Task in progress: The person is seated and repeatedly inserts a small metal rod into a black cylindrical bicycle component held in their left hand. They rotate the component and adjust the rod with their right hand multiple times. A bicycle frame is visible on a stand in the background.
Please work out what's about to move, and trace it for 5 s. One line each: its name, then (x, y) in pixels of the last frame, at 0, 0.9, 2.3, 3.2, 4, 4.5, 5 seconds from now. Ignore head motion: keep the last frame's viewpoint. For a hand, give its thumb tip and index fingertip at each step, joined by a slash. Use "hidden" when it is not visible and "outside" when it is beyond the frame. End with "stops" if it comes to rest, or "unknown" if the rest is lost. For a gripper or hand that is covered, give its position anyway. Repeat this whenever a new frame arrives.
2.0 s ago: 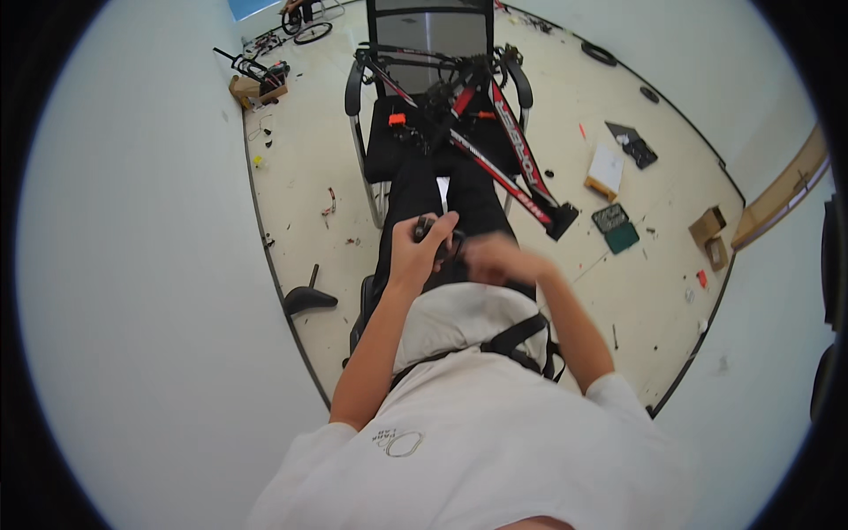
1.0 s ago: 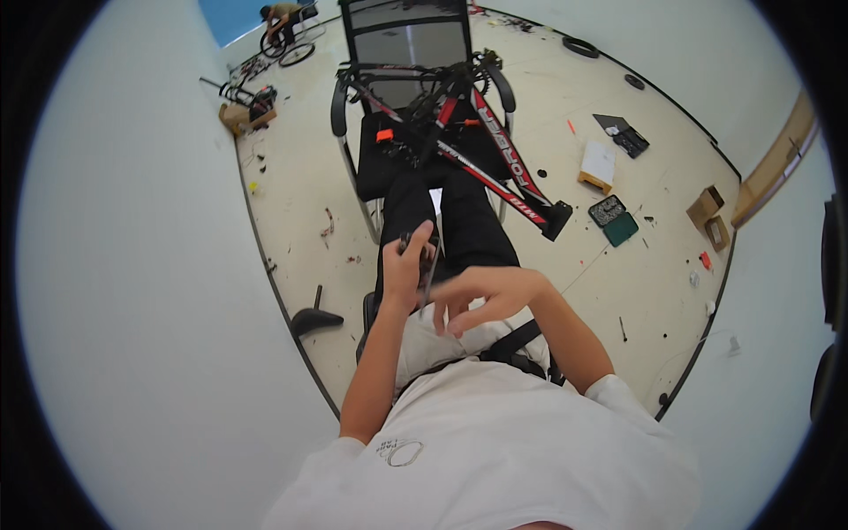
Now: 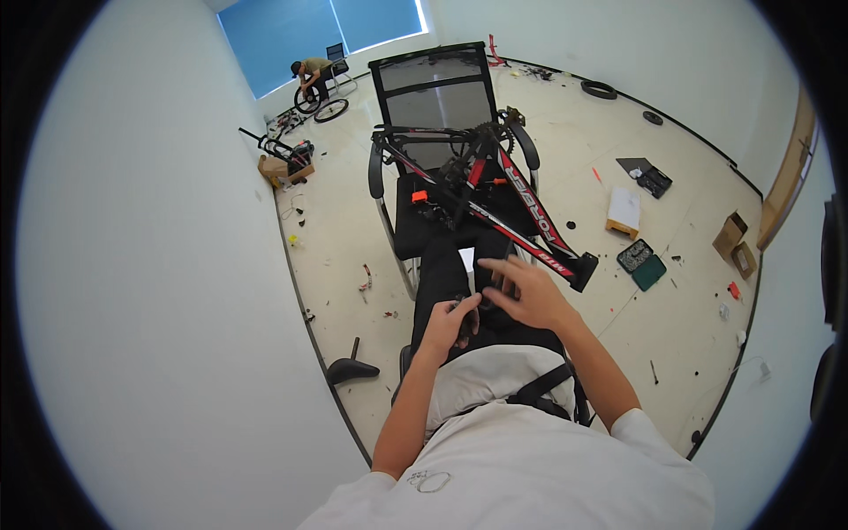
black bicycle component: (462, 326) (460, 324) (479, 319) (472, 323) (487, 336) (457, 314) (475, 321)
L-shaped metal hex key: (477, 280) (498, 290) (512, 294) (496, 280) (524, 311) (478, 323) (496, 317)
left hand: (477, 297)/(475, 318) (459, 290)/(469, 321) (494, 306)/(488, 328) (480, 299)/(479, 322) (502, 319)/(495, 331) (465, 291)/(468, 317) (491, 305)/(481, 319)
right hand: (493, 296)/(482, 264) (494, 302)/(513, 282) (510, 252)/(508, 262) (509, 280)/(512, 256) (521, 266)/(555, 287) (463, 393)/(469, 380) (498, 317)/(486, 323)

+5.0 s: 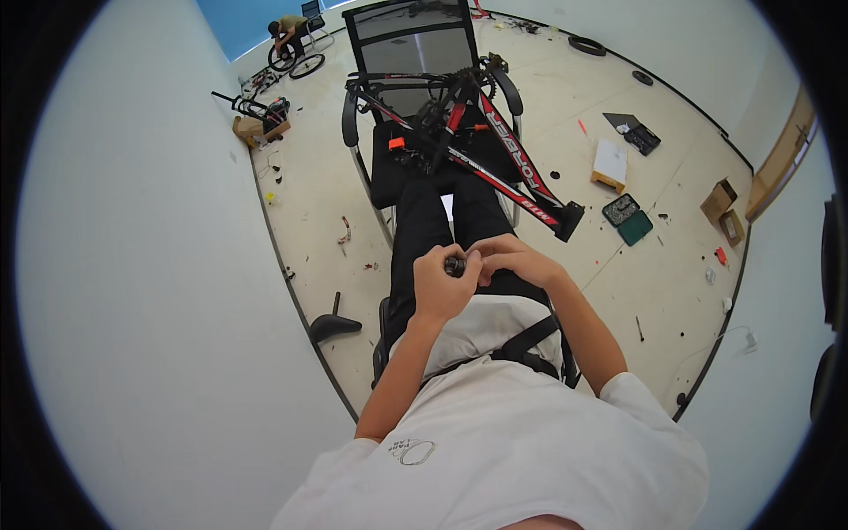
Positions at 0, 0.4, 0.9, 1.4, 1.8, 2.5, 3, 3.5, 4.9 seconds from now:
black bicycle component: (454, 266) (439, 273) (433, 267) (451, 269) (454, 272) (438, 265) (446, 267) (444, 265) (449, 273)
L-shaped metal hex key: (477, 262) (454, 261) (464, 232) (499, 221) (506, 235) (479, 223) (486, 227) (481, 224) (490, 251)
left hand: (471, 249)/(461, 264) (441, 245)/(438, 264) (425, 235)/(436, 256) (442, 231)/(454, 252) (452, 232)/(458, 253) (433, 225)/(436, 247) (443, 226)/(446, 251) (433, 225)/(440, 250) (449, 237)/(450, 259)
right hand: (479, 262)/(467, 268) (455, 267)/(456, 260) (474, 252)/(468, 240) (478, 229)/(479, 226) (479, 242)/(477, 238) (498, 223)/(490, 217) (493, 227)/(487, 218) (490, 219)/(482, 214) (475, 255)/(485, 247)

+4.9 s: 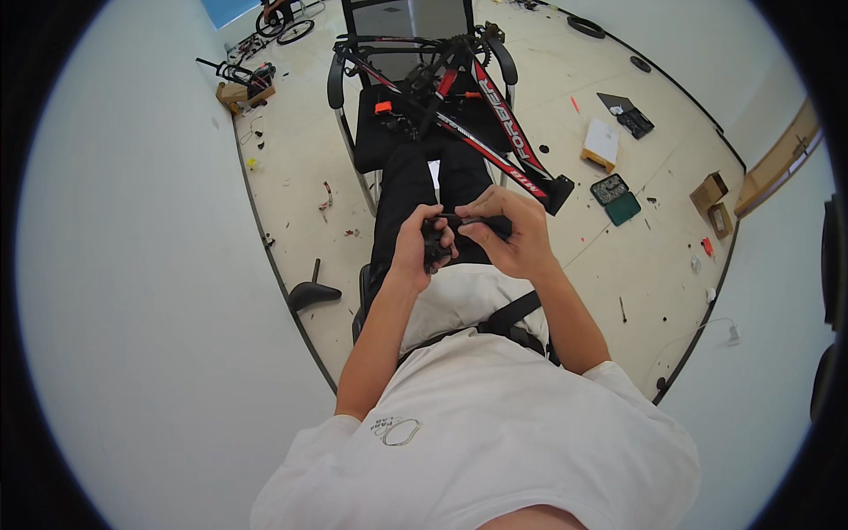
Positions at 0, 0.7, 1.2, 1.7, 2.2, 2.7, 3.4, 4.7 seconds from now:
black bicycle component: (433, 242) (444, 243) (445, 242) (450, 246) (450, 249) (454, 255) (422, 223) (423, 223)
L-shaped metal hex key: (480, 220) (493, 205) (478, 207) (472, 211) (466, 216) hidden hidden (453, 247)
left hand: (434, 205)/(435, 228) (435, 200)/(454, 224) (440, 200)/(465, 224) (444, 202)/(469, 225) (449, 205)/(468, 235) (462, 218)/(469, 244) (441, 206)/(440, 223) (440, 203)/(441, 218)
right hand: (463, 224)/(474, 216) (507, 202)/(515, 192) (470, 207)/(469, 211) (471, 214)/(472, 215) (464, 230)/(473, 219) (475, 248)/(492, 231) (442, 265)/(444, 254) (456, 233)/(443, 178)

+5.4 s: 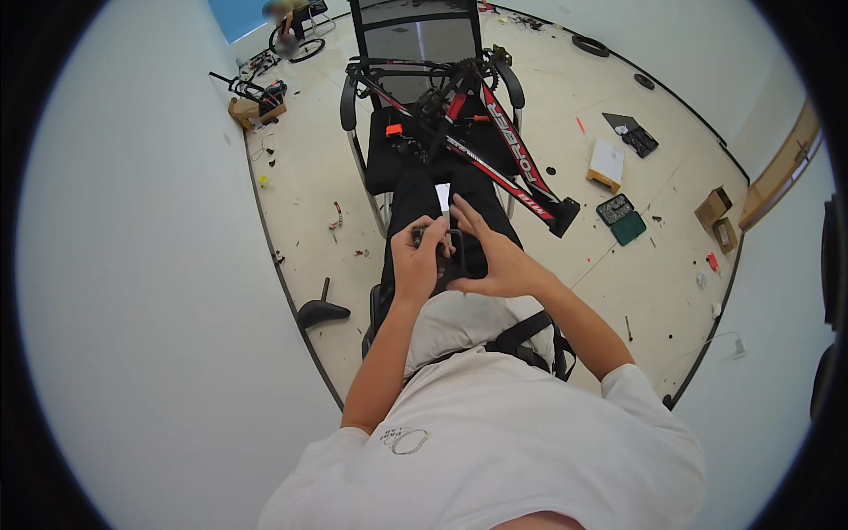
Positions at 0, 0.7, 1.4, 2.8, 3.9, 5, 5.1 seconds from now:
black bicycle component: (429, 248) (435, 248) (424, 240) (433, 243) (432, 238) (435, 230) (444, 237)
L-shaped metal hex key: (464, 256) (473, 226) (464, 232) (463, 248) hidden (459, 235) (468, 243)
left hand: (443, 222)/(447, 243) (452, 229)/(457, 243) (445, 220)/(448, 239) (442, 209)/(447, 241) (461, 231)/(453, 246) (443, 239)/(443, 235) (454, 245)/(454, 241)
right hand: (456, 272)/(463, 190) (457, 213)/(451, 203) (464, 257)/(455, 245) (477, 238)/(450, 234) (472, 250)/(469, 215) (448, 242)/(453, 257) (457, 249)/(464, 263)

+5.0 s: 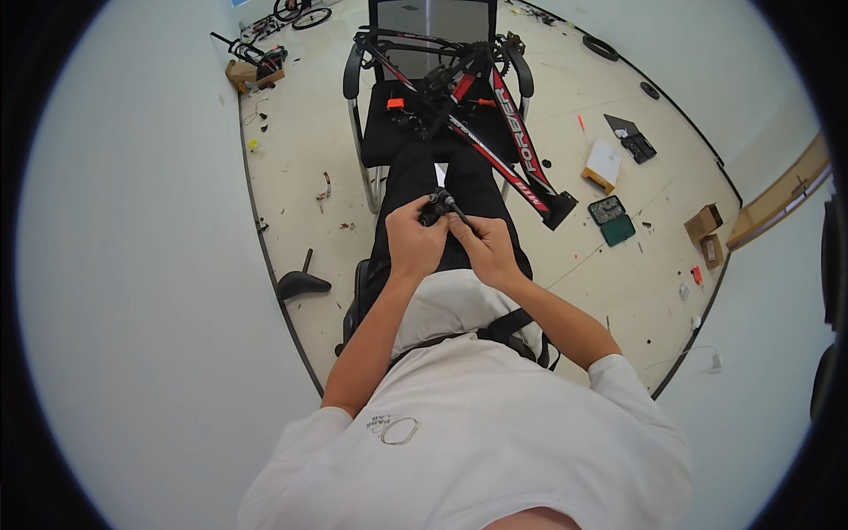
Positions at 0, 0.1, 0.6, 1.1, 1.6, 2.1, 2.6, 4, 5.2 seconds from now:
black bicycle component: (436, 208) (445, 216) (459, 246) (413, 235) (427, 235) (469, 252) (464, 267) (428, 220) (433, 220)
L-shaped metal hex key: (461, 216) (468, 225) (476, 236) (446, 235) (465, 216) (502, 234) (491, 264) hidden (462, 231)
left hand: (444, 218)/(444, 214) (454, 225)/(454, 222) (459, 205)/(468, 229) (415, 205)/(425, 226) (420, 199)/(433, 224) (487, 242)/(482, 245) (472, 257)/(470, 254) (446, 199)/(445, 226) (458, 205)/(440, 225)
right hand: (449, 222)/(452, 238) (458, 230)/(462, 245) (464, 244)/(485, 242) (439, 231)/(457, 223) (485, 204)/(491, 193) (508, 172)/(514, 194) (496, 181)/(517, 216) (440, 261)/(453, 261) (442, 302)/(431, 286)

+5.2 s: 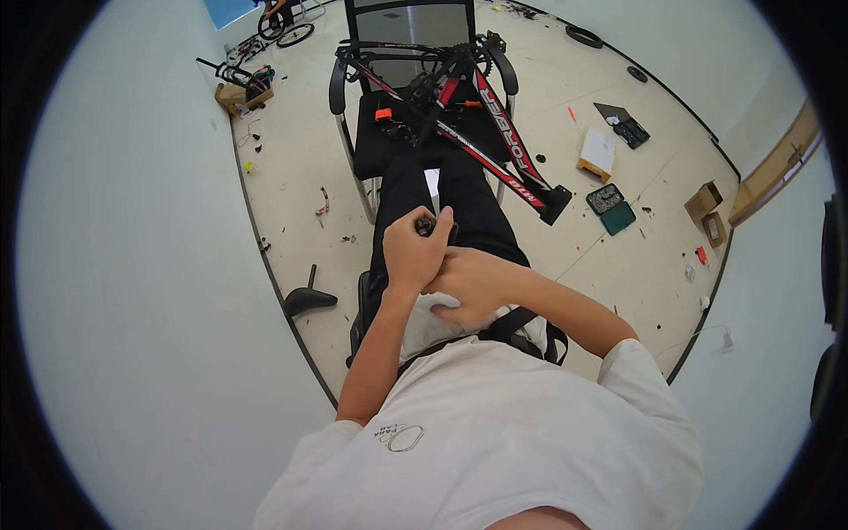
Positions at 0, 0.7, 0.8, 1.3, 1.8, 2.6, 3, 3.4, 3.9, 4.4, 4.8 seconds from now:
black bicycle component: (425, 228) (444, 235) (423, 226) (439, 233) (439, 233) (415, 224) (432, 235) (410, 225) stops
L-shaped metal hex key: (454, 236) (493, 208) (474, 219) (497, 204) (497, 192) (453, 252) (495, 209) (455, 252) (433, 253) (436, 254) (446, 200)
left hand: (448, 210)/(433, 231) (467, 225)/(451, 241) (446, 212)/(437, 234) (465, 226)/(452, 247) (467, 222)/(456, 246) (443, 212)/(436, 230) (463, 227)/(449, 241) (435, 208)/(432, 226) (415, 193)/(413, 220) (425, 198)/(423, 226) (428, 198)/(426, 222)
right hand: (441, 307)/(429, 292) (444, 176)/(429, 177) (446, 189)/(430, 170) (465, 166)/(479, 118) (468, 178)/(486, 116) (443, 287)/(438, 192) (463, 193)/(464, 118) (437, 289)/(428, 181) (453, 298)/(433, 274) (460, 309)/(432, 293) (481, 282)/(443, 260)

